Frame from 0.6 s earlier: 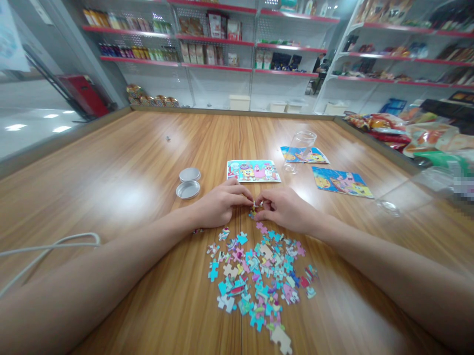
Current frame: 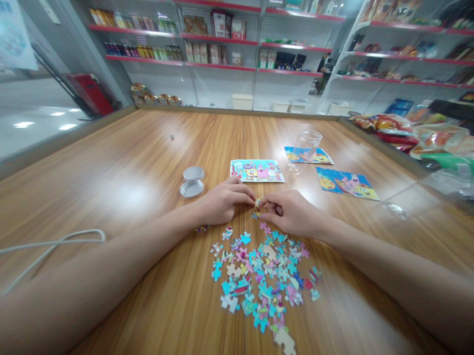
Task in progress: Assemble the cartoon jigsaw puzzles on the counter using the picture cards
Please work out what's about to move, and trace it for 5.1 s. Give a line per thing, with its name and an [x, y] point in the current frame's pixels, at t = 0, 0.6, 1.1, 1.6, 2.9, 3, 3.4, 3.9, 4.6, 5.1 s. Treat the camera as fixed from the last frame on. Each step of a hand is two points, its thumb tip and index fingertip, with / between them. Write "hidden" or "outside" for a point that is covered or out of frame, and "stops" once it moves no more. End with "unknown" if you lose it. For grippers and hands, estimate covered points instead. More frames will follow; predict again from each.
multicolored puzzle piece: [201, 229] [201, 229] [201, 229] [201, 229] [211, 231] [221, 233] [231, 216] [254, 208] stops
left hand: [235, 201]/[257, 207] [234, 200]/[256, 207] [233, 199]/[257, 203] [238, 200]/[259, 209] [244, 206]/[248, 211] [244, 203]/[247, 210] [245, 206]/[247, 210] [239, 199]/[255, 209] [241, 199]/[256, 209] [240, 201]/[258, 211]
right hand: [262, 216]/[259, 211] [262, 213]/[261, 212] [265, 211]/[258, 211] [268, 214]/[263, 217] [213, 228]/[216, 228] [224, 229]/[226, 229] [235, 217]/[226, 215] [260, 203]/[260, 206] [258, 204]/[261, 209] [290, 239]/[290, 247]

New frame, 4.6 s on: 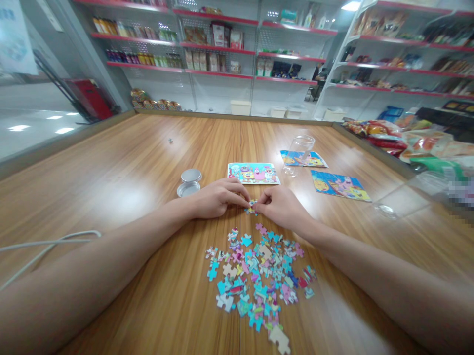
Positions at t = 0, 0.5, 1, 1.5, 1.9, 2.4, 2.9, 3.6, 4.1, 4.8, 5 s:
pink puzzle piece: hidden hidden hidden hidden [246, 272] [247, 248] [246, 229] [260, 210] stops
right hand: [255, 206]/[258, 211] [285, 239]/[285, 247] [242, 268]/[247, 261] [244, 282]/[254, 268] [248, 284]/[250, 272] [253, 250]/[247, 252] [250, 228]/[251, 231] [259, 207]/[260, 208] [282, 232]/[280, 234] [289, 246]/[284, 248] [285, 248]/[285, 252]

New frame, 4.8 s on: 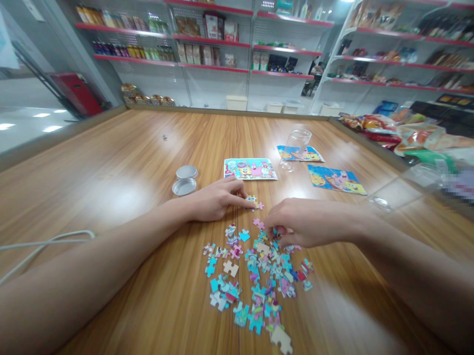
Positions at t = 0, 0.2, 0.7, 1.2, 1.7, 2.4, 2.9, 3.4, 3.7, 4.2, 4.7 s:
blue puzzle piece: hidden [273, 236] [263, 199] [259, 197] [261, 194] [255, 196] [261, 202] [261, 202] [261, 202] [264, 195] [267, 193]
right hand: [286, 240]/[282, 242] [283, 242]/[283, 246] [266, 197]/[263, 198] [264, 196]/[262, 197] [265, 191]/[259, 193] [256, 193]/[256, 194] [261, 198]/[261, 200] [261, 197]/[259, 198] [261, 199]/[260, 202] [265, 192]/[263, 196] [266, 192]/[270, 195]

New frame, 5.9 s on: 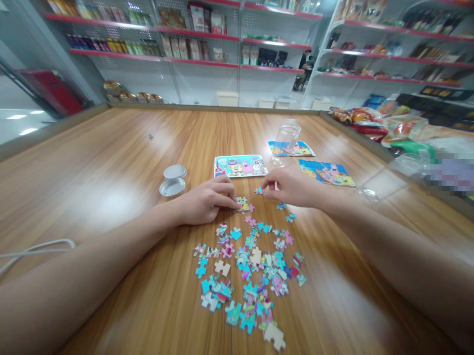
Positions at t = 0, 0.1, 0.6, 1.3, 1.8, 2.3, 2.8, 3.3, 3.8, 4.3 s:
dark striped puzzle piece: [276, 232] [276, 232] [274, 229] [272, 225] [256, 208] [250, 208] [250, 206] [238, 204] stops
left hand: [227, 202]/[245, 212] [228, 203]/[245, 213] [225, 202]/[244, 212] [228, 202]/[251, 202] [229, 199]/[253, 203] [228, 201]/[251, 203] [228, 202]/[250, 204] [219, 199]/[246, 190] [222, 200]/[247, 195] [223, 202]/[249, 194]
right hand: [268, 194]/[267, 197] [278, 210]/[277, 212] [274, 230]/[279, 228] [273, 222]/[275, 221] [259, 205]/[260, 207] [254, 206]/[256, 203] [255, 205]/[257, 204] [257, 204]/[253, 203] [259, 206]/[255, 205] [254, 209]/[254, 207]

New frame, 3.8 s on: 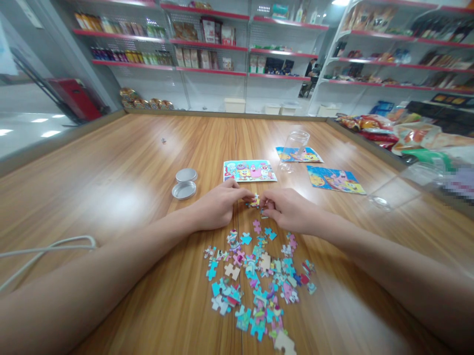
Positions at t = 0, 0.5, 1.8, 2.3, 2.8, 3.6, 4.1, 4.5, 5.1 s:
pink and white puzzle piece: [222, 255] [222, 255] [222, 255] [222, 255] [222, 255] [221, 259] [260, 209] stops
left hand: [230, 204]/[255, 199] [231, 206]/[257, 199] [234, 202]/[244, 212] [234, 202]/[243, 213] [236, 202]/[245, 213] [243, 204]/[243, 213] [236, 203]/[244, 213] stops
right hand: [267, 211]/[263, 210] [262, 214]/[262, 212] [265, 233]/[261, 242] [234, 281]/[232, 272] [242, 279]/[243, 274] [224, 263]/[225, 256] [259, 205]/[254, 211] [262, 204]/[259, 203] [260, 211]/[264, 216]

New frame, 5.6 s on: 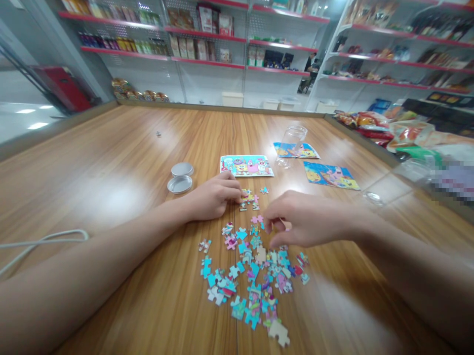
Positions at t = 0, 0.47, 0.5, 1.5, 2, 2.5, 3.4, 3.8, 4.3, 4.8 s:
pink and yellow puzzle piece: hidden hidden hidden [249, 275] [256, 198] stops
left hand: [229, 198]/[240, 207] [230, 197]/[240, 207] [230, 197]/[240, 207] [231, 197]/[241, 206] [233, 202]/[239, 213] [234, 203]/[240, 214] [236, 205]/[256, 212] [236, 205]/[255, 211] stops
right hand: [272, 243]/[272, 239] [268, 270]/[268, 257] [266, 273]/[267, 257] [254, 278]/[257, 263] [258, 195]/[257, 197] [258, 194]/[253, 198] [257, 196]/[259, 199] [257, 196]/[259, 192] [275, 184]/[271, 184] [298, 216]/[294, 214]

